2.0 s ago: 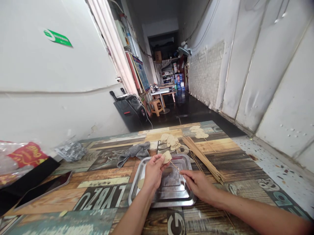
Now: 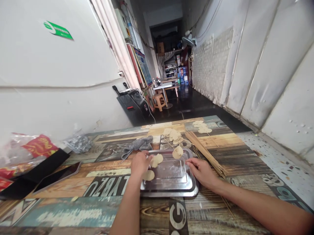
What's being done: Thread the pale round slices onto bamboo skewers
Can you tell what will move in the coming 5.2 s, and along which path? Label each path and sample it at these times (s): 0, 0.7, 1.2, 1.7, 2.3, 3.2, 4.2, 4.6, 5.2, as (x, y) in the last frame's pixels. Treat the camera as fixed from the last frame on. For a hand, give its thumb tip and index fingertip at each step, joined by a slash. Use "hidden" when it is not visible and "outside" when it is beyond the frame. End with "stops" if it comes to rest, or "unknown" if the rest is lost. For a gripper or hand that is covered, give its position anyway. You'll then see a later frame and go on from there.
bamboo skewer: (179, 153) (178, 156) (175, 163) stops
pale round slice: (178, 152) (177, 154) (174, 163) stops
pale round slice: (154, 163) (155, 165) (152, 147) (152, 145) (154, 145) (153, 145) (155, 145) stops
left hand: (153, 155)/(151, 153) (155, 162)/(155, 158) (154, 148)/(152, 146) (152, 147)/(150, 145) (155, 146)/(153, 144) (153, 145)/(153, 146) (153, 148)/(154, 148) (156, 146)/(156, 147) (156, 146)/(155, 145)
right hand: (188, 163)/(185, 166) (187, 164)/(185, 168) (186, 171)/(182, 175) (186, 172)/(182, 175) (186, 171)/(182, 174) stops

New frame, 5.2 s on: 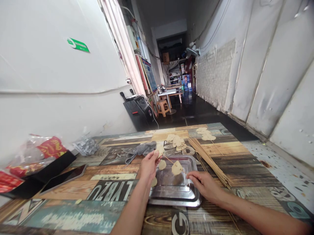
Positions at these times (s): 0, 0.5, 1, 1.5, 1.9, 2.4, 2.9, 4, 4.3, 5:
bamboo skewer: (177, 168) (178, 168) (180, 164) (181, 162) (182, 163) (178, 171) (178, 171) (179, 171) stops
pale round slice: (177, 168) (177, 168) (178, 162) (180, 161) (181, 162) (178, 171) (178, 171) (179, 171) stops
pale round slice: (160, 151) (162, 150) (174, 155) (175, 156) (176, 157) (172, 166) (172, 165) (173, 164) stops
pale round slice: (162, 164) (162, 164) (162, 165) (163, 165) (164, 164) (157, 152) stops
left hand: (160, 151)/(158, 150) (161, 152)/(160, 152) (173, 156)/(172, 157) (161, 160)/(159, 161) (164, 161)/(162, 159) (157, 153)/(152, 152) (157, 152)/(152, 152) (157, 151)/(152, 152) (158, 152)/(153, 152) (158, 152)/(156, 151)
right hand: (189, 176)/(186, 180) (189, 176)/(186, 181) (190, 173)/(186, 175) (191, 170)/(187, 173) (192, 171)/(188, 174) (190, 179)/(187, 182) (190, 178)/(186, 181) (191, 178)/(185, 181) (191, 178)/(186, 182) (190, 176)/(186, 179)

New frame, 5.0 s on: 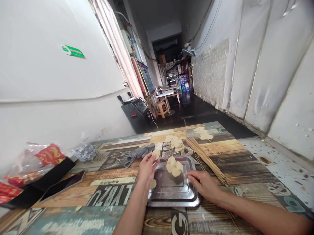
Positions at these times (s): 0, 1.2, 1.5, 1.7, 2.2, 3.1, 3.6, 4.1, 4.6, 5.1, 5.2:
bamboo skewer: (177, 169) (177, 168) (177, 169) (177, 168) (177, 166) (179, 162) (178, 165) stops
pale round slice: (177, 169) (177, 168) (177, 169) (177, 168) (176, 165) (179, 162) (177, 164) stops
pale round slice: (171, 164) (170, 164) (171, 164) (171, 163) (171, 160) (173, 157) (172, 161) stops
pale round slice: (156, 155) (156, 155) (158, 154) (160, 154) (166, 156) (169, 153) (166, 157) stops
pale round slice: (153, 183) (153, 183) (153, 183) (153, 183) (153, 183) (153, 183) (143, 192) (141, 196) (137, 200) (142, 192) (144, 179)
left hand: (156, 154)/(154, 153) (156, 156)/(155, 155) (158, 155)/(156, 155) (161, 155)/(159, 156) (166, 156)/(164, 157) (148, 186)/(154, 175) (149, 189)/(151, 181) (147, 189)/(150, 183) (146, 185)/(149, 183) (151, 186)/(152, 182) (153, 174)/(151, 173)
right hand: (188, 176)/(184, 180) (188, 175)/(184, 179) (188, 176)/(185, 180) (188, 174)/(184, 179) (188, 172)/(184, 176) (190, 169)/(187, 173) (188, 172)/(187, 174) stops

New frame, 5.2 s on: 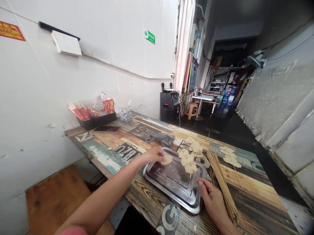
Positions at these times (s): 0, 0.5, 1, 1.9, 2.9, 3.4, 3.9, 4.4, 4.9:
pale round slice: (167, 159) (173, 143) (174, 143) (176, 144) stops
left hand: (166, 160)/(165, 159) (173, 143)/(171, 143) (175, 144)/(172, 144) (175, 145)/(174, 146) (174, 146)/(173, 146) (174, 147)/(174, 147) (173, 146)/(173, 147) (176, 147)/(175, 148) (177, 145)/(176, 147)
right hand: (199, 182)/(195, 181) (197, 183)/(192, 183) (196, 182)/(191, 183) (196, 182)/(192, 183) (197, 182)/(193, 188) (197, 182)/(194, 189) (197, 182)/(194, 188) (197, 181)/(192, 184) (197, 183)/(192, 181)

